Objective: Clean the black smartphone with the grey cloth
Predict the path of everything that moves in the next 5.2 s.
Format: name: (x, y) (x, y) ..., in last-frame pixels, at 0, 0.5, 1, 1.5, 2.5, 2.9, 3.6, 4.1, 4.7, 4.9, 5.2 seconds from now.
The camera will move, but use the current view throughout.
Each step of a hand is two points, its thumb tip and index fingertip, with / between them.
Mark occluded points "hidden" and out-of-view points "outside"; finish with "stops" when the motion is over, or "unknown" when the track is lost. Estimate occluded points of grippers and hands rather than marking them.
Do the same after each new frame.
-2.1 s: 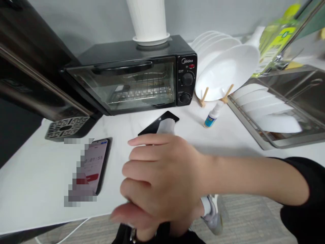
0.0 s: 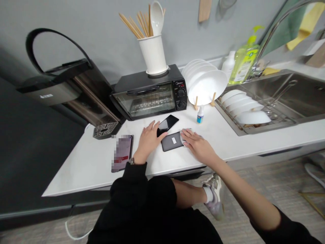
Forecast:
grey cloth: (186, 136) (186, 137) (188, 138) (193, 135) (171, 143) (184, 133) (177, 135) (182, 134) (182, 132) (174, 138) (173, 146)
black smartphone with grey back: (166, 125) (165, 126) (171, 137) (172, 142) (176, 142) (172, 145) (170, 146) (171, 145) (171, 145) (169, 148) (174, 143)
left hand: (166, 135)/(160, 125) (162, 133)/(161, 129) (168, 139)/(166, 139) (171, 153)/(158, 138) (169, 159)/(155, 140) stops
right hand: (184, 144)/(179, 135) (186, 143)/(181, 136) (190, 137)/(185, 132) (198, 131)/(195, 139) (163, 164)/(160, 145) (178, 143)/(178, 127) (170, 150)/(170, 132) (176, 147)/(176, 129) (175, 144)/(177, 127) (162, 151)/(166, 132) (173, 156)/(165, 142)

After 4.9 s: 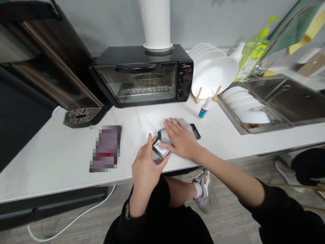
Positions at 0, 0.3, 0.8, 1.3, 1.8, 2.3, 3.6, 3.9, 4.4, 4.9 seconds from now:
grey cloth: (174, 132) (172, 142) (167, 137) (177, 125) (170, 124) (166, 140) (170, 129) (163, 139) (166, 129) (171, 126)
black smartphone with grey back: (166, 143) (171, 138) (173, 133) (165, 143) (165, 142) (171, 135) (164, 142) (166, 139) (164, 143) (164, 141)
right hand: (159, 147)/(164, 125) (172, 153)/(163, 136) (159, 156)/(152, 140) (166, 137)/(163, 121) (169, 141)/(160, 127) (167, 153)/(156, 139) (172, 133)/(169, 134) (167, 154)/(159, 139) (168, 143)/(163, 129) (173, 130)/(168, 123)

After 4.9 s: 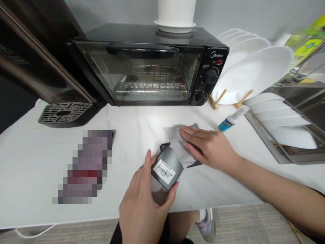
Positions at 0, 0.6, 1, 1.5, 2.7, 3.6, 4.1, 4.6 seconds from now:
grey cloth: (182, 142) (189, 148) (177, 149) (184, 138) (176, 139) (179, 139) (168, 168) (181, 138)
black smartphone with grey back: (171, 163) (171, 161) (168, 168) (170, 159) (169, 162) (168, 162) (177, 149) (169, 163)
right hand: (185, 148)/(179, 136) (188, 145)/(187, 142) (173, 195)/(165, 159) (183, 152)/(181, 136) (178, 166)/(170, 144) (176, 176)/(168, 144) (177, 196)/(162, 162) (176, 182)/(166, 148)

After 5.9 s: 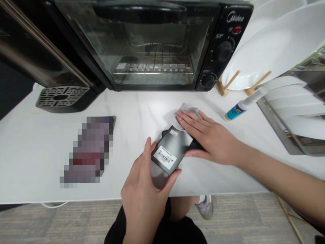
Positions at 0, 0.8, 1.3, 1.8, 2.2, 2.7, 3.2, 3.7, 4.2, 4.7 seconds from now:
grey cloth: (187, 119) (186, 122) (185, 122) (175, 155) (177, 142) (181, 128) (175, 161) (180, 136) (182, 133) (174, 160)
black smartphone with grey back: (172, 146) (172, 146) (171, 147) (181, 137) (174, 147) (171, 149) (181, 136) (171, 152) (170, 150) (182, 134)
left hand: (176, 168)/(149, 139) (174, 167)/(172, 152) (171, 169)/(167, 159) (171, 167)/(153, 142) (171, 167)/(148, 140) stops
right hand: (180, 175)/(171, 131) (186, 140)/(180, 114) (182, 149)/(173, 123) (179, 182)/(163, 147) (179, 175)/(167, 137) (179, 167)/(171, 132) (178, 197)/(160, 153) (178, 175)/(167, 136) (177, 173)/(170, 128) (178, 193)/(162, 148)

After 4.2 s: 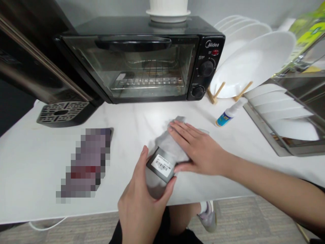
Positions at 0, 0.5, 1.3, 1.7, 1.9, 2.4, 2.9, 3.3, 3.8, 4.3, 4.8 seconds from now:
grey cloth: (175, 141) (169, 168) (168, 158) (171, 146) (171, 154) (167, 163) (176, 134) (173, 141) (169, 171) (171, 144) (173, 143)
black smartphone with grey back: (166, 159) (176, 142) (177, 139) (166, 162) (173, 152) (176, 141) (167, 157) (164, 161) (176, 144) (165, 162) (165, 162)
right hand: (172, 181)/(164, 137) (174, 202)/(157, 157) (172, 187)/(158, 151) (173, 181)/(162, 144) (174, 194)/(159, 151) (172, 202)/(156, 160) (172, 173)/(166, 135) (171, 184)/(163, 142) (172, 207)/(156, 161) (173, 171)/(164, 139) (176, 154)/(163, 139)

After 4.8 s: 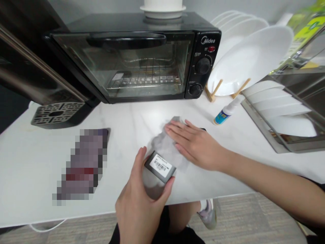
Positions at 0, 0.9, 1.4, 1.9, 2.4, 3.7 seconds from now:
grey cloth: (171, 142) (170, 150) (165, 173) (165, 172) (185, 146) (164, 183)
black smartphone with grey back: (164, 161) (162, 163) (176, 155) (178, 152) (175, 160) (180, 157)
left hand: (164, 176)/(141, 149) (168, 173)/(148, 156) (163, 179)/(156, 170) (166, 179)/(160, 176) (168, 177)/(162, 169) (170, 178)/(164, 171)
right hand: (174, 154)/(161, 139) (175, 151)/(160, 138) (170, 169)/(160, 158) (173, 161)/(163, 150) (184, 140)/(175, 136) (174, 161)/(164, 152)

